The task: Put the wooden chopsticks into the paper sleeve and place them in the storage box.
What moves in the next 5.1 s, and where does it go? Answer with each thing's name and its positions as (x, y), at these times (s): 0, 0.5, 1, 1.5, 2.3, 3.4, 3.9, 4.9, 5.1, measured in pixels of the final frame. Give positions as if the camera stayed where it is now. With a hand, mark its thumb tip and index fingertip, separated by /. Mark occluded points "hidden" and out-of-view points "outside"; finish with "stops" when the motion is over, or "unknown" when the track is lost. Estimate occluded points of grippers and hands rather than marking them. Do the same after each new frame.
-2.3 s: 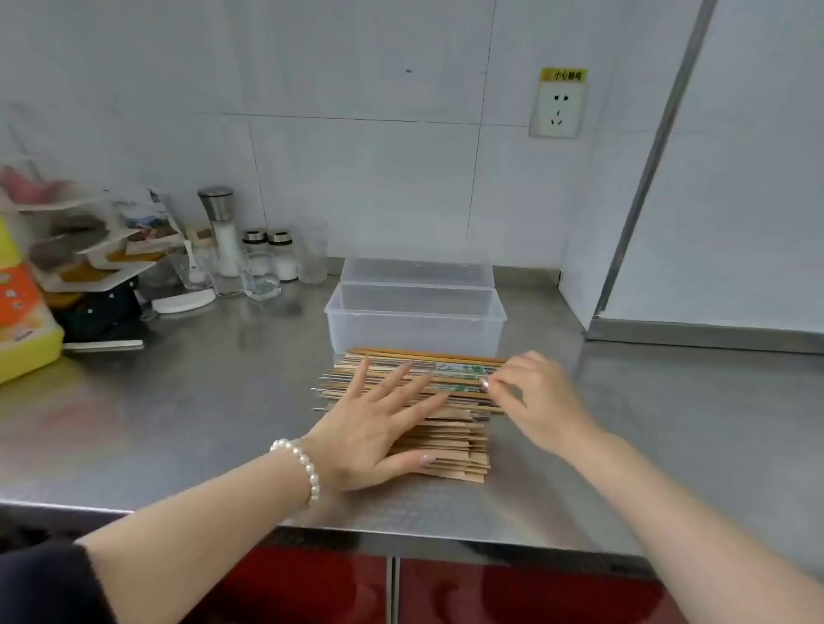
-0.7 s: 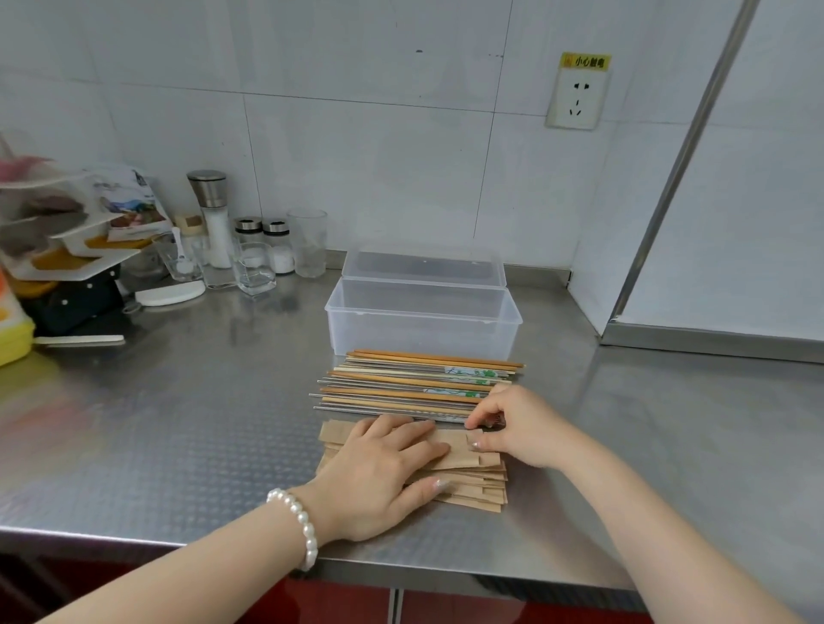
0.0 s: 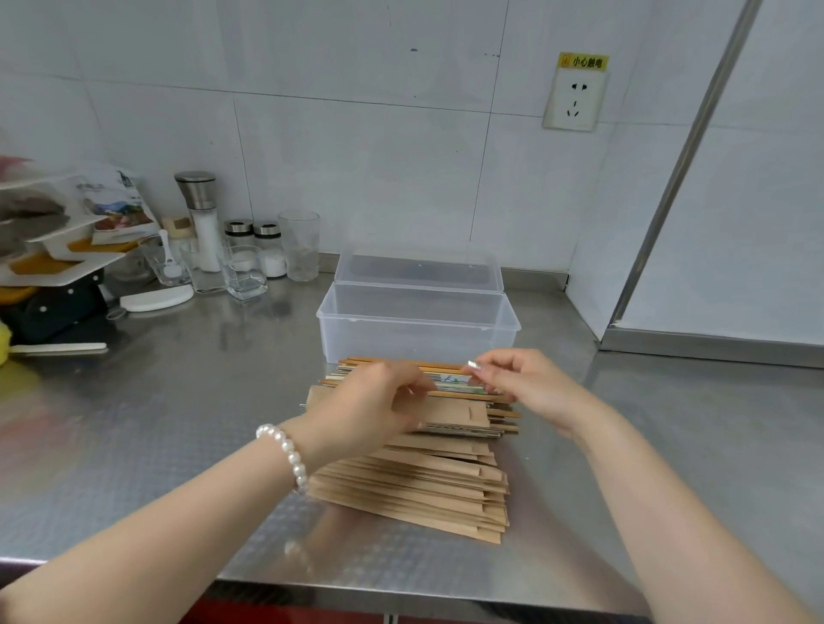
brown paper sleeve: (399, 408) (394, 346) (396, 364) (353, 348) (369, 365) (362, 362) (358, 362) (354, 369) (359, 369)
light wooden chopstick: hidden hidden hidden hidden (426, 389) (514, 330) (505, 337) (434, 358) (411, 366)
left hand: (421, 418)/(435, 382) (442, 366)/(439, 332) (442, 383)/(442, 351) (398, 362)/(400, 333) (412, 382)/(414, 356) (405, 367)/(403, 344) (404, 365)/(401, 341) (398, 348)/(401, 337) (403, 350)/(405, 341)
right hand: (468, 366)/(459, 373) (447, 349)/(445, 338) (457, 366)/(452, 350) (535, 362)/(532, 360) (500, 398)/(496, 389) (604, 323)/(614, 314) (588, 321)/(601, 316) (514, 350)/(522, 339) (488, 363)/(493, 352)

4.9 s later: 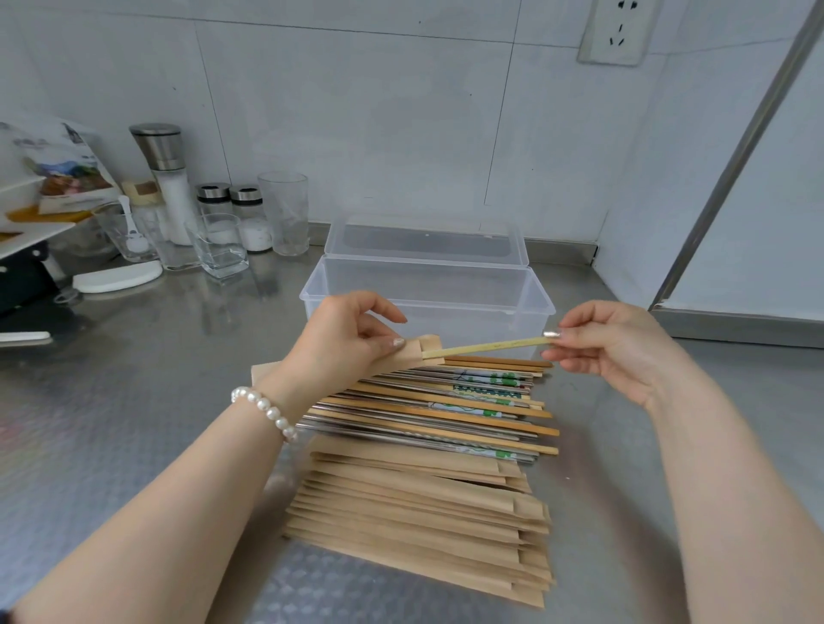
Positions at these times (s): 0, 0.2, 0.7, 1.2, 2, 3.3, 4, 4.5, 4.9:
brown paper sleeve: (348, 364) (354, 364) (347, 367) (355, 380) (353, 378) (353, 376) (361, 372) (362, 370) (363, 363)
light wooden chopstick: (448, 351) (419, 361) (398, 361) (404, 378) (400, 373) (395, 365) (411, 367) (413, 367) (415, 358)
light wooden chopstick: hidden hidden hidden (438, 397) (436, 393) (543, 322) (427, 358) (415, 359) (415, 352)
left hand: (402, 338)/(406, 324) (409, 340)/(411, 329) (405, 340)/(407, 333) (412, 357)/(415, 351) (411, 352)/(414, 348) (408, 345)/(407, 337) (414, 345)/(413, 339) (416, 347)/(414, 342) (416, 339)/(417, 333)
right hand: (549, 339)/(560, 325) (516, 356)/(523, 342) (527, 383)/(534, 381) (527, 409)/(527, 399) (529, 396)/(533, 400) (657, 291)/(669, 282) (525, 352)/(527, 343) (511, 362)/(512, 353) (511, 351)/(512, 345)

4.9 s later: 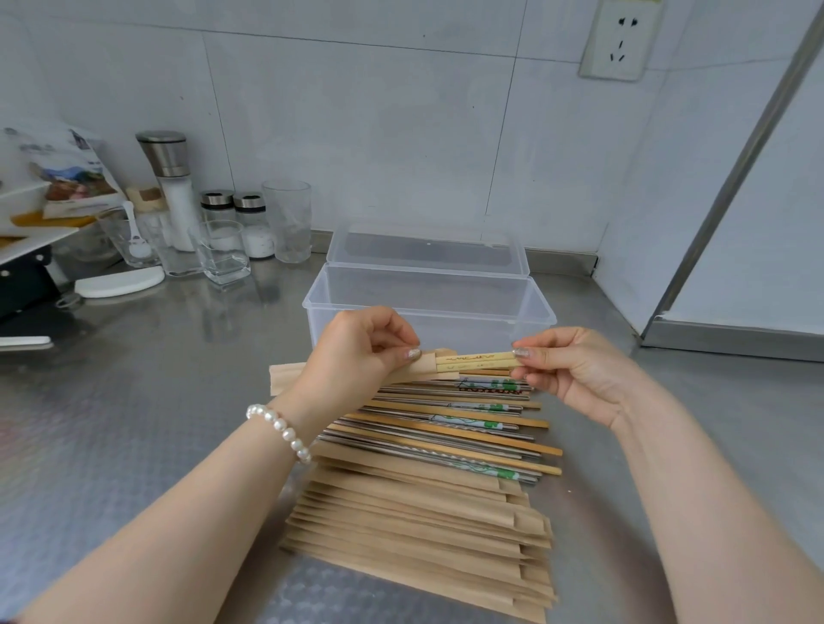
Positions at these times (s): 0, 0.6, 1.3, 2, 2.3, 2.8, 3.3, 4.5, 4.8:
brown paper sleeve: (364, 372) (407, 297) (404, 328) stops
light wooden chopstick: (417, 368) (452, 290) (431, 330) stops
light wooden chopstick: (417, 362) (452, 284) (431, 328) stops
brown paper sleeve: hidden hidden hidden (410, 496) (420, 511) (422, 499) (412, 402) (416, 387) (377, 373)
left hand: (418, 349)/(419, 343) (375, 304)/(376, 291) (388, 321)/(384, 297) (480, 485)/(461, 451) (475, 531)/(475, 475) (476, 513)/(470, 461) (478, 424)/(472, 388) (470, 402)/(466, 369) (428, 376)/(427, 347)
right hand: (513, 362)/(514, 356) (546, 266)/(545, 262) (530, 277)/(521, 283) (504, 426)/(504, 413) (521, 459)/(517, 443) (507, 476)/(505, 478) (498, 410)/(498, 403) (489, 386)/(498, 382) (546, 381)/(549, 377)

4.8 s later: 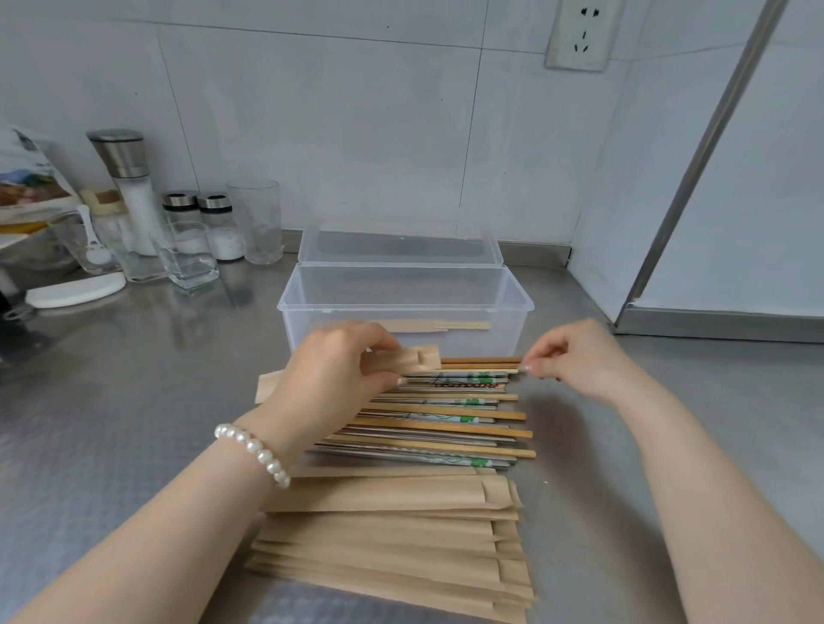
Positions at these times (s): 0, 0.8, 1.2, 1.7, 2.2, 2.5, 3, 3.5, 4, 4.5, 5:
brown paper sleeve: (349, 373) (354, 388) (356, 392) (356, 392) (354, 389) (348, 379) (339, 377) (344, 380) (348, 386) (339, 379) (341, 384)
light wooden chopstick: (422, 372) (421, 372) (423, 364) (423, 366) (461, 321) (515, 311) (530, 319) (447, 349) (409, 374) (390, 372) (393, 376)
left hand: (401, 373)/(399, 344) (413, 390)/(413, 363) (414, 393)/(414, 365) (413, 395)/(412, 364) (411, 392)/(407, 363) (404, 380)/(398, 350) (402, 370)/(392, 342) (408, 381)/(401, 350) (412, 392)/(405, 360) (403, 384)/(396, 354) (404, 391)/(400, 360)
right hand: (521, 372)/(524, 368) (513, 382)/(511, 374) (511, 386)/(512, 383) (520, 361)/(520, 367) (568, 293)/(564, 282) (629, 287)/(628, 274) (642, 291)/(638, 278) (552, 314)/(545, 305) (505, 346)/(494, 339) (514, 365)/(507, 367) (521, 368)/(523, 373)

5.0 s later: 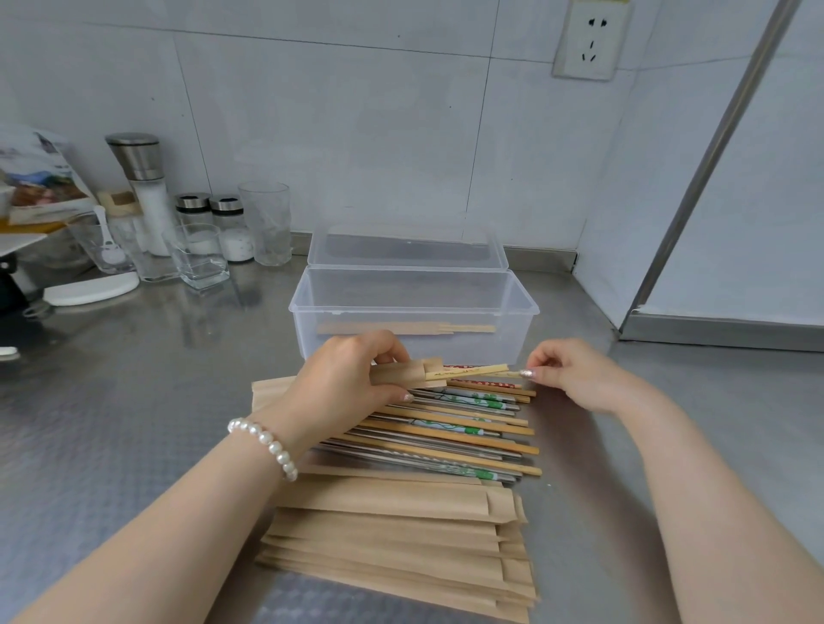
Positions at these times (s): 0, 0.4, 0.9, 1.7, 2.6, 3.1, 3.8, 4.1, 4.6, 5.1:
brown paper sleeve: (349, 385) (351, 386) (348, 384) (349, 390) (398, 326) (385, 322) (408, 275) (403, 315) (383, 325) (390, 334)
light wooden chopstick: (400, 378) (403, 380) (395, 370) (404, 379) (447, 324) (432, 326) (459, 282) (437, 306) (414, 317) (418, 337)
light wooden chopstick: (431, 376) (463, 312) (533, 328) (413, 368) (447, 319) (432, 321) (458, 274) (435, 300) (413, 312) (418, 334)
left hand: (411, 393)/(407, 362) (412, 395)/(407, 362) (411, 389)/(405, 353) (413, 392)/(411, 360) (347, 282)/(361, 307) (358, 309)/(342, 299) (307, 254)/(302, 252) (280, 268)/(298, 262) (292, 268)/(307, 262) (375, 314)/(373, 318)
right hand: (525, 372)/(527, 377) (567, 291)/(567, 285) (645, 294)/(644, 285) (507, 348)/(502, 340) (551, 313)/(550, 307) (524, 323)/(514, 313) (562, 283)/(558, 275) (522, 276)/(520, 276) (509, 292)/(504, 295) (523, 263)/(509, 272)

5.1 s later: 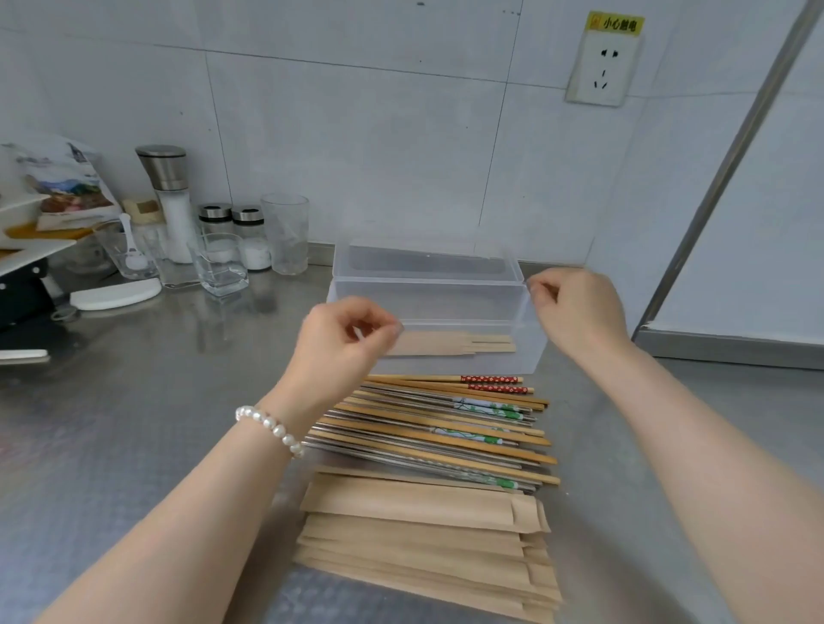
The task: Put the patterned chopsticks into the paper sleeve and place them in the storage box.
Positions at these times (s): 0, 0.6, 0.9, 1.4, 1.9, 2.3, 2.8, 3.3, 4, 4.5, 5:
brown paper sleeve: (421, 502) (421, 502) (429, 495) (441, 451) (421, 414) (347, 393) (355, 399) (371, 401) (370, 403) (365, 380) (363, 390)
red patterned chopstick: (435, 385) (435, 385) (435, 385) (435, 385) (435, 385) (435, 385) (435, 385) (435, 385) (435, 434) (451, 395) (565, 348)
left hand: (403, 325)/(402, 329) (479, 527)/(482, 476) (480, 522)/(481, 483) (488, 507)/(495, 443) (490, 439)/(496, 400) (422, 395)/(422, 372) (430, 400)/(428, 375) (442, 409)/(444, 382) (439, 412)/(444, 382) (430, 382)/(432, 355) (433, 400)/(431, 360)
right hand: (540, 279)/(526, 287) (542, 495)/(542, 471) (523, 518)/(528, 493) (522, 440)/(550, 443) (491, 411)/(509, 424) (534, 397)/(539, 391) (510, 405)/(498, 409) (511, 451)/(510, 442) (510, 438)/(513, 436) (539, 370)/(530, 366) (668, 309)/(662, 288)

